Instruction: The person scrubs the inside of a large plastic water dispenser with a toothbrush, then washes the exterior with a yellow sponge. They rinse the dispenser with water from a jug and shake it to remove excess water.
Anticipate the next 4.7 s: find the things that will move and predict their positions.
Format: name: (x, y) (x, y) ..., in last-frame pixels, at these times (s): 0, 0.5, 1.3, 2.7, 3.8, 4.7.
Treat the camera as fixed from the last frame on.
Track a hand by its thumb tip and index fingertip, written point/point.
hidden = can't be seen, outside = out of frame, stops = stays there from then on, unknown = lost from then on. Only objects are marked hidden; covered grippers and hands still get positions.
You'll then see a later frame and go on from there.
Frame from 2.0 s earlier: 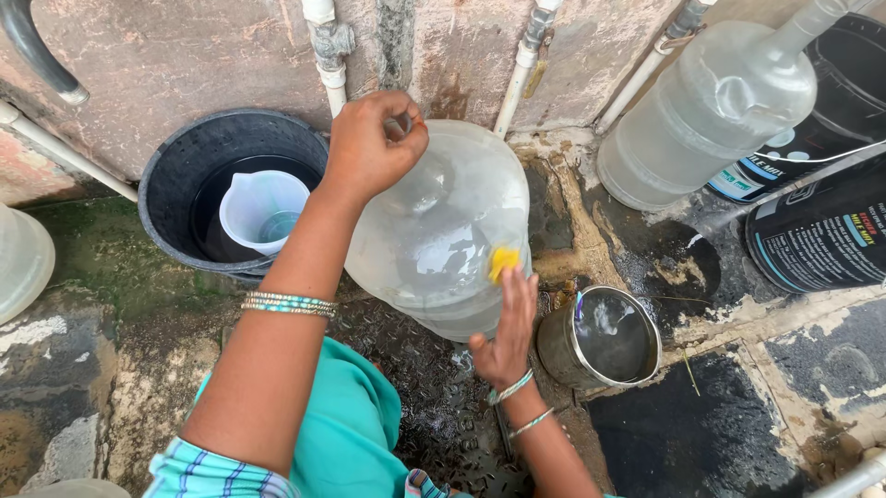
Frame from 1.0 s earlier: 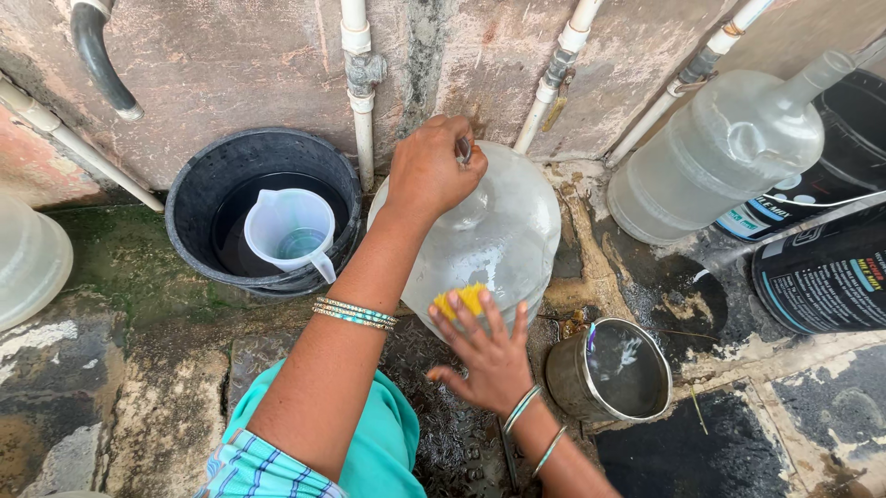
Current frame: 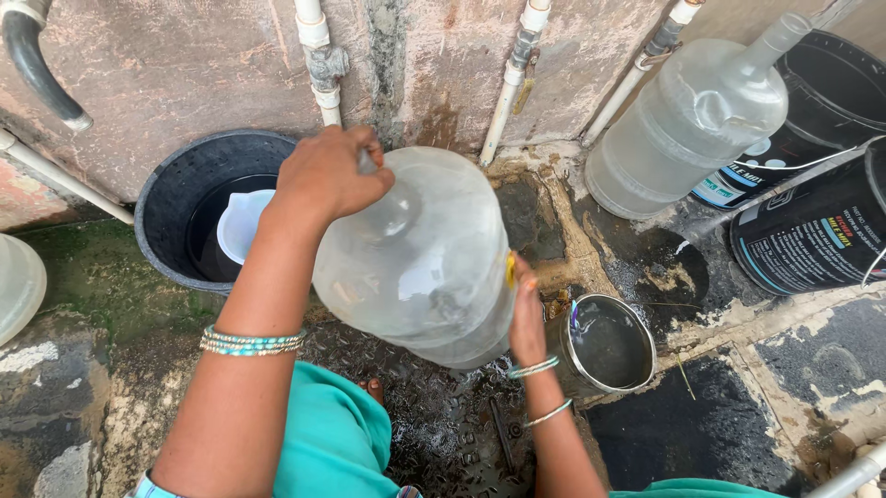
large clear plastic water bottle: (419, 253) (405, 274) (389, 273) (379, 267) (395, 258) (419, 262)
yellow sponge: (511, 268) (502, 257) (524, 324) (507, 312) (506, 298) hidden
left hand: (388, 181)/(372, 163) (367, 189)/(349, 150) (324, 184)/(307, 155) (292, 183)/(265, 166) (310, 169)/(284, 159) (330, 168)/(298, 163)
right hand: (539, 277)/(519, 243) (527, 265)/(508, 250) (526, 319)/(524, 311) (508, 327)/(513, 309) (493, 320)/(506, 300) (564, 345)/(528, 332)

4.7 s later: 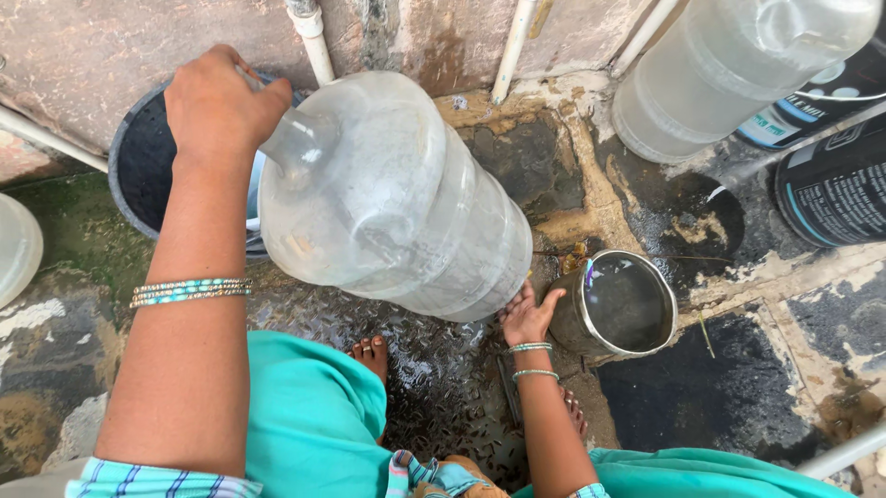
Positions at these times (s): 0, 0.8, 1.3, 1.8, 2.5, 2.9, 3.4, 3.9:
yellow sponge: hidden (465, 204) (531, 254) (512, 251) (493, 234) (518, 247) (540, 259) (485, 229)
left hand: (281, 90)/(244, 84) (294, 87)/(240, 90) (296, 81)/(264, 71) (277, 74)/(258, 76) (316, 100)/(281, 85) (298, 109)/(276, 107) (298, 113)/(281, 111) (292, 122)/(270, 120)
right hand: (557, 291)/(522, 277) (472, 276)/(476, 216) (530, 267)/(538, 243) (487, 282)/(518, 254) (464, 273)/(498, 234) (563, 270)/(505, 254) (571, 252)/(544, 247) (455, 276)/(484, 233)

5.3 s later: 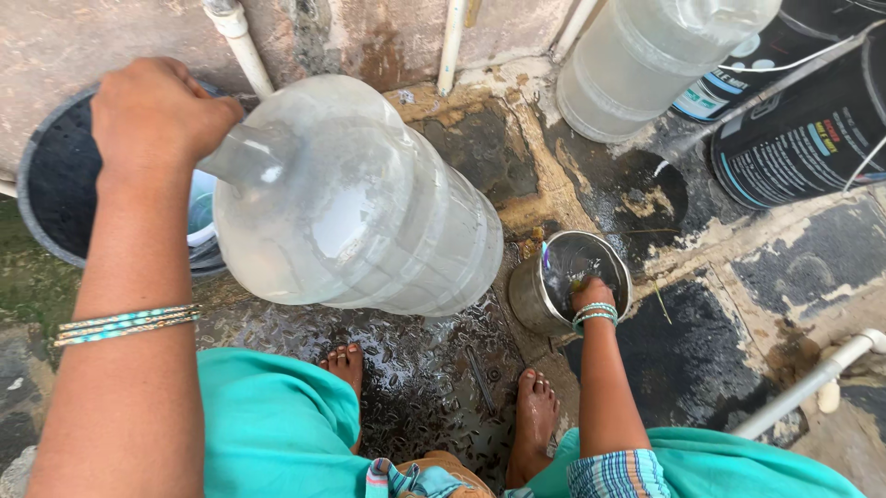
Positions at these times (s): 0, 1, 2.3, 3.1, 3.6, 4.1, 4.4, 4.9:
large clear plastic water bottle: (354, 201) (385, 198) (391, 171) (412, 167) (410, 160) (414, 148) (411, 141) (401, 135)
yellow sponge: (580, 282) (415, 256) (353, 189) (434, 114) (422, 118) (403, 185) (495, 168) (451, 147)
left hand: (233, 108)/(200, 109) (302, 91)/(270, 74) (327, 90)/(293, 81) (370, 95)/(336, 76) (366, 82)/(335, 64) (373, 81)/(356, 75) (362, 71)/(346, 69) (334, 66)/(322, 64)
right hand: (578, 282)/(583, 272) (367, 315)/(400, 258) (323, 290)/(337, 193) (413, 165)/(411, 116) (402, 172)/(397, 127) (392, 228)/(380, 195) (476, 200)/(501, 173) (435, 197)/(461, 143)

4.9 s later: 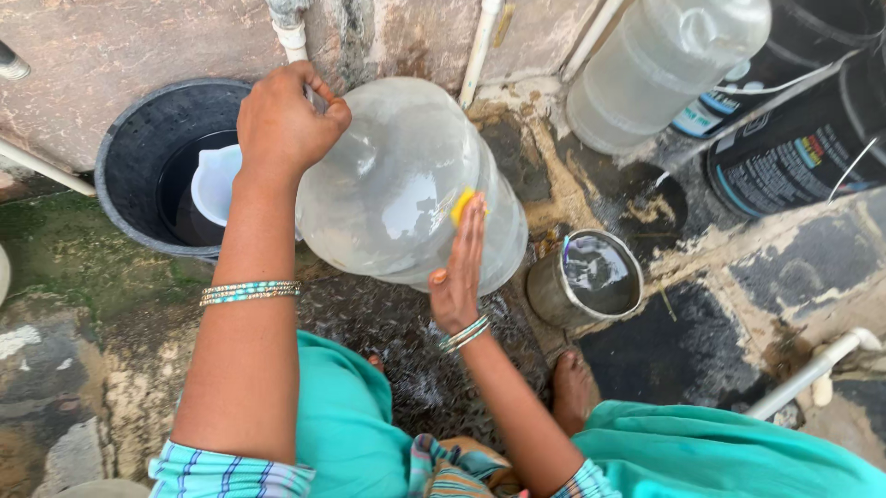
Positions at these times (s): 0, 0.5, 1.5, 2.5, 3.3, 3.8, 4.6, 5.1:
yellow sponge: (465, 208) (517, 228) hidden (502, 191) (495, 199) (509, 198) (519, 226) (516, 221)
left hand: (336, 109)/(322, 106) (325, 117)/(309, 113) (309, 97)/(295, 104) (314, 105)/(282, 99) (326, 92)/(287, 88) (334, 93)/(317, 91) (320, 91)/(302, 91) (336, 84)/(320, 83)
right hand: (444, 266)/(476, 201) (544, 222)/(521, 209) (554, 248)/(504, 246) (517, 194)/(508, 182) (490, 241)/(498, 209) (502, 215)/(515, 191) (514, 239)/(522, 218) (496, 242)/(516, 219)

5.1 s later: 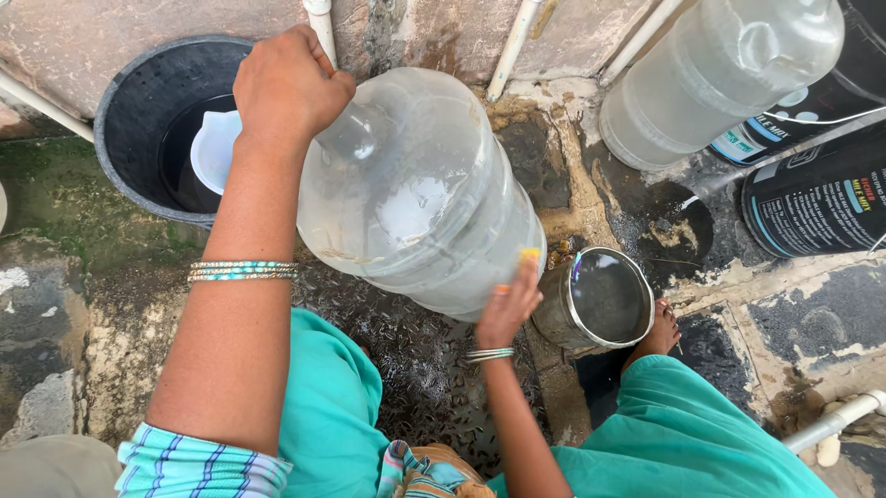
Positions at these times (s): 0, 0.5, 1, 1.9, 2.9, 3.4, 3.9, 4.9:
large clear plastic water bottle: (418, 194) (426, 195) (444, 183) (456, 185) (448, 162) (442, 160) (436, 165) (427, 153)
yellow sponge: (529, 259) (455, 230) (473, 218) (485, 87) (454, 151) (449, 224) (534, 209) (485, 195)
left hand: (339, 84)/(319, 81) (351, 75)/(337, 70) (399, 79)/(371, 59) (431, 89)/(415, 69) (407, 73)/(394, 64) (389, 64)/(376, 58) (386, 68)/(375, 65) (357, 64)/(345, 57)
right hand: (503, 280)/(529, 254) (421, 317)/(456, 238) (419, 302)/(451, 225) (485, 112)/(474, 88) (403, 227)/(428, 160) (408, 277)/(430, 224) (525, 225)/(545, 202) (468, 270)/(493, 210)

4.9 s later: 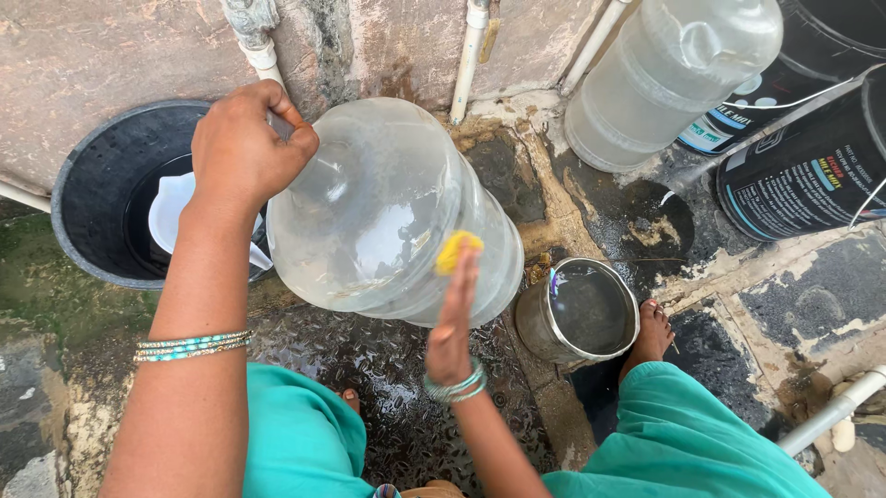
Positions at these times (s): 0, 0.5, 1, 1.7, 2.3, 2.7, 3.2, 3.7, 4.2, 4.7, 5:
large clear plastic water bottle: (392, 214) (383, 219) (381, 237) (392, 234) (391, 230) (390, 223) (395, 214) (397, 210) (392, 207) (387, 209) (384, 210)
yellow sponge: (457, 250) (502, 272) (531, 285) (513, 294) (523, 291) (461, 272) (598, 286) (578, 299) (600, 266) (583, 277) (572, 294)
left hand: (307, 138)/(292, 133) (283, 139)/(271, 133) (278, 133)/(266, 131) (302, 130)/(283, 129) (315, 139)/(290, 126) (313, 135)/(285, 122) (320, 129)/(293, 119) (317, 123)/(302, 116) stops
right hand: (449, 333)/(467, 264) (543, 288)/(499, 278) (544, 283)/(524, 276) (493, 305)/(526, 286) (514, 295)/(530, 283) (444, 286)/(464, 262) (592, 285)/(602, 281) (573, 292)/(587, 295) (617, 251)/(621, 255) (584, 272)/(593, 266) (565, 287)/(570, 284)

